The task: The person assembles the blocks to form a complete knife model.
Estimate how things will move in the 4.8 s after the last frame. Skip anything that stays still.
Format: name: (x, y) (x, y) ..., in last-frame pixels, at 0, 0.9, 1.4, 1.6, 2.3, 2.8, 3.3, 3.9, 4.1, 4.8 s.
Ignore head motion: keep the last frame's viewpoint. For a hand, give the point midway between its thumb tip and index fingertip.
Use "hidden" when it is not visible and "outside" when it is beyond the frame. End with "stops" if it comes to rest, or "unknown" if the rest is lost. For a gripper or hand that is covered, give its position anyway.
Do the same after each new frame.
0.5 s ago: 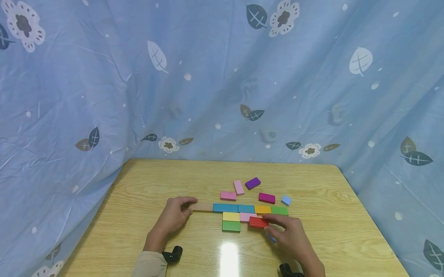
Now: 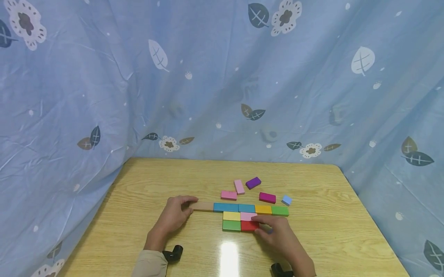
magenta block: (268, 198) (268, 198) (268, 198) (268, 198) (268, 198) (268, 198) (268, 197) (265, 206) (257, 215) (233, 242)
right hand: (254, 227) (253, 228) (252, 227) (251, 227) (278, 196) (275, 196) (274, 197) (272, 207) (264, 217) (240, 245)

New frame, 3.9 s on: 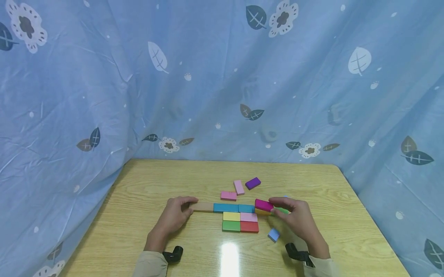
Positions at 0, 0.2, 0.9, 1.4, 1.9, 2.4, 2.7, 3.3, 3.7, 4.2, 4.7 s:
magenta block: (264, 205) (256, 215) (233, 242) (232, 244) (231, 237) stops
left hand: (196, 207) (196, 207) (196, 207) (196, 207) (196, 207) (196, 207) (198, 203) (228, 229) (234, 238) stops
right hand: (272, 207) (263, 217) (240, 245) (235, 248) (231, 241) (231, 239) (232, 239) (258, 215) (262, 214) (263, 213) (267, 204)

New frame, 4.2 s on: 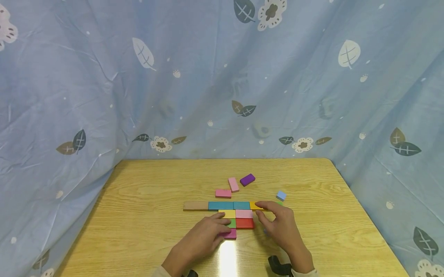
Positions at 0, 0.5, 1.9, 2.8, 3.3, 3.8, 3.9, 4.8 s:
purple block: (248, 180) (248, 180) (248, 180) (247, 181) (248, 181) (264, 191) (269, 197) (270, 231)
right hand: (258, 210) (261, 201) (253, 171) (252, 178) (253, 180) (271, 191) (275, 198) (277, 232)

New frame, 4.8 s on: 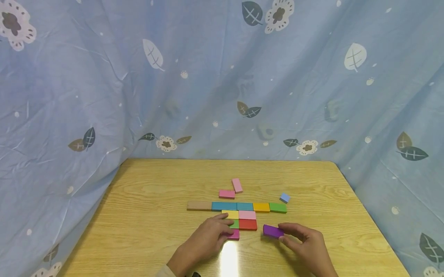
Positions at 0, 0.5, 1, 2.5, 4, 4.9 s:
purple block: (273, 232) (257, 235) (250, 235) stops
left hand: (233, 236) (233, 237) (234, 236) (234, 236) (243, 235) (250, 237)
right hand: (280, 233) (263, 236) (256, 237) (253, 236) (268, 223) (267, 218)

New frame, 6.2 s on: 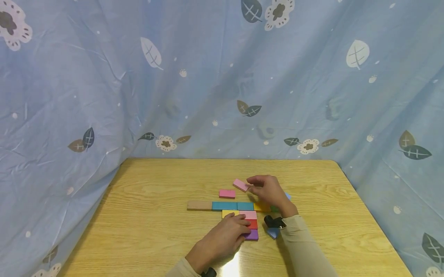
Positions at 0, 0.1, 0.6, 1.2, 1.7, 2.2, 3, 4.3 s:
light pink block: (241, 185) (241, 185) (242, 185) (264, 191) (283, 210) (268, 215) (266, 216) (265, 215)
right hand: (249, 187) (249, 187) (245, 187) (270, 193) (290, 210) (275, 214) (268, 215) (267, 215)

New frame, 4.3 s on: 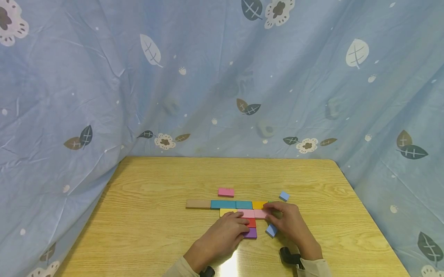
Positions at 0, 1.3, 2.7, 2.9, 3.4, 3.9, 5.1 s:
rose pink block: (226, 192) (226, 192) (230, 190) (240, 191) (255, 211) (261, 226) (264, 222)
right hand: (266, 214) (239, 184) (237, 190) (246, 194) (264, 213) (269, 226) (268, 225)

